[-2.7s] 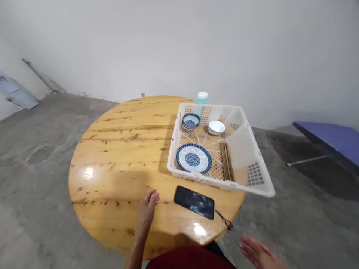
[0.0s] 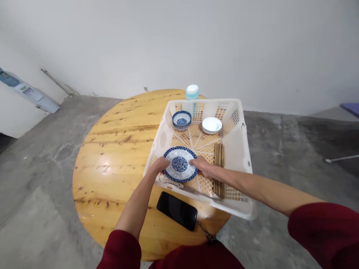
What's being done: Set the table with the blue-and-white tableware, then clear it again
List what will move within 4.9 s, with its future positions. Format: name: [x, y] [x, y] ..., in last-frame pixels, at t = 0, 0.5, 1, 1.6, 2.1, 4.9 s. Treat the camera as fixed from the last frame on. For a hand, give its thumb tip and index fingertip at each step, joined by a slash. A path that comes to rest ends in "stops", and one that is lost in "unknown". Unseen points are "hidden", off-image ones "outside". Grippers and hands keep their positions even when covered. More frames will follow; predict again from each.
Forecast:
blue-and-white patterned plate: [180, 164] [182, 161] [176, 180] outside outside [121, 146]
left hand: [170, 162]/[169, 164] [170, 162]/[168, 162] [153, 185]/[153, 173] outside/[124, 265] outside unknown
right hand: [189, 165]/[190, 162] [193, 160]/[194, 159] [187, 171]/[188, 163] [142, 267]/[150, 251] outside [123, 151]/[125, 153]

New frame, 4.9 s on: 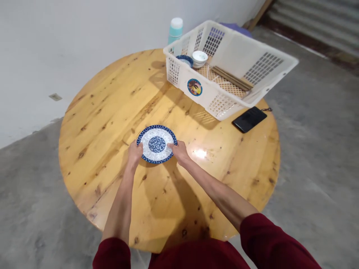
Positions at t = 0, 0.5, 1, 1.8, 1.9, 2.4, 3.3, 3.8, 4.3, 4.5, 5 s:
blue-and-white patterned plate: [157, 144] [155, 142] [152, 138] [191, 151] [201, 162] [204, 165] [207, 167] [208, 168] [207, 170] stops
right hand: [168, 144]/[167, 146] [166, 142]/[166, 145] [171, 141]/[171, 137] [215, 167]/[213, 157] [224, 178]/[222, 169] [228, 184]/[224, 175] [274, 207]/[272, 204] [266, 206]/[264, 203] [264, 203]/[260, 198] [266, 207]/[262, 202] [266, 205]/[256, 200]

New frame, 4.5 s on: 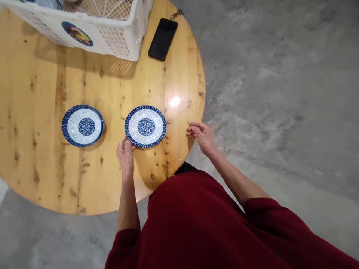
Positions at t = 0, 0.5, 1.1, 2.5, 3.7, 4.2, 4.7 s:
left hand: [129, 143]/[129, 140] [127, 192]/[128, 188] [115, 216]/[117, 208] [56, 206]/[65, 196] [65, 184]/[73, 178] [61, 136]/[67, 130] [61, 133]/[65, 128]
right hand: [192, 129]/[191, 127] [185, 129]/[184, 128] [165, 181]/[165, 175] [120, 184]/[122, 180] [146, 145]/[144, 148] [104, 138]/[107, 133] [98, 136]/[99, 132]

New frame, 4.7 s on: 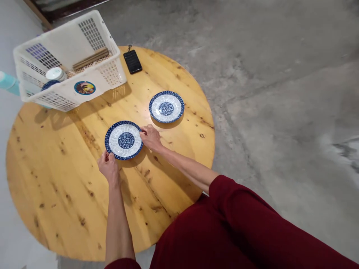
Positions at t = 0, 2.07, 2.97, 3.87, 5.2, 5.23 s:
blue-and-white patterned plate: [125, 140] [154, 174] stops
left hand: [112, 153]/[111, 150] [136, 186]/[133, 177] [118, 238]/[119, 229] outside outside outside/[78, 268]
right hand: [140, 133]/[138, 132] [180, 186]/[179, 176] [212, 221]/[210, 216] [231, 260]/[228, 254] [169, 228]/[169, 224] [168, 223]/[168, 219]

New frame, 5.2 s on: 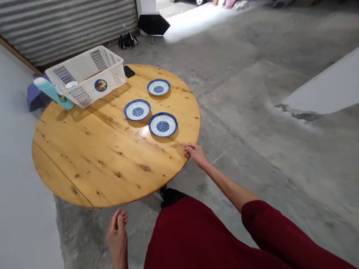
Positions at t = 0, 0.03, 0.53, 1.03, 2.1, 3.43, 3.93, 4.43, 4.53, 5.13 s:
blue-and-white patterned plate: [137, 111] [137, 111] [137, 111] [137, 111] [137, 111] [125, 113] [115, 157] [114, 158] stops
left hand: [121, 215]/[122, 212] [120, 214]/[121, 211] [115, 191]/[117, 192] [109, 179]/[110, 180] [111, 152]/[114, 152] [117, 123]/[110, 117] [103, 165]/[101, 157] unknown
right hand: [186, 149]/[185, 148] [184, 147]/[183, 146] [172, 131]/[172, 133] unknown

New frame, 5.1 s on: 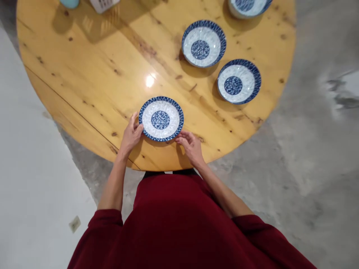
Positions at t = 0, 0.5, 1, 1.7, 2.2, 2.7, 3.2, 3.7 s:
blue-and-white patterned plate: [203, 46] [203, 46] [203, 46] [203, 46] [203, 46] [203, 46] [198, 51] [140, 62]
left hand: [145, 124]/[138, 113] [122, 159]/[120, 155] [146, 189]/[141, 180] [91, 202]/[94, 193] [63, 180]/[70, 170] [69, 147]/[76, 142] [76, 142]/[82, 141] [83, 116]/[89, 114]
right hand: [180, 138]/[180, 134] [203, 153]/[200, 151] [215, 176]/[208, 171] [166, 186]/[164, 179] [143, 185]/[143, 176] [194, 81]/[193, 81] [203, 69]/[200, 67] [146, 77]/[144, 76]

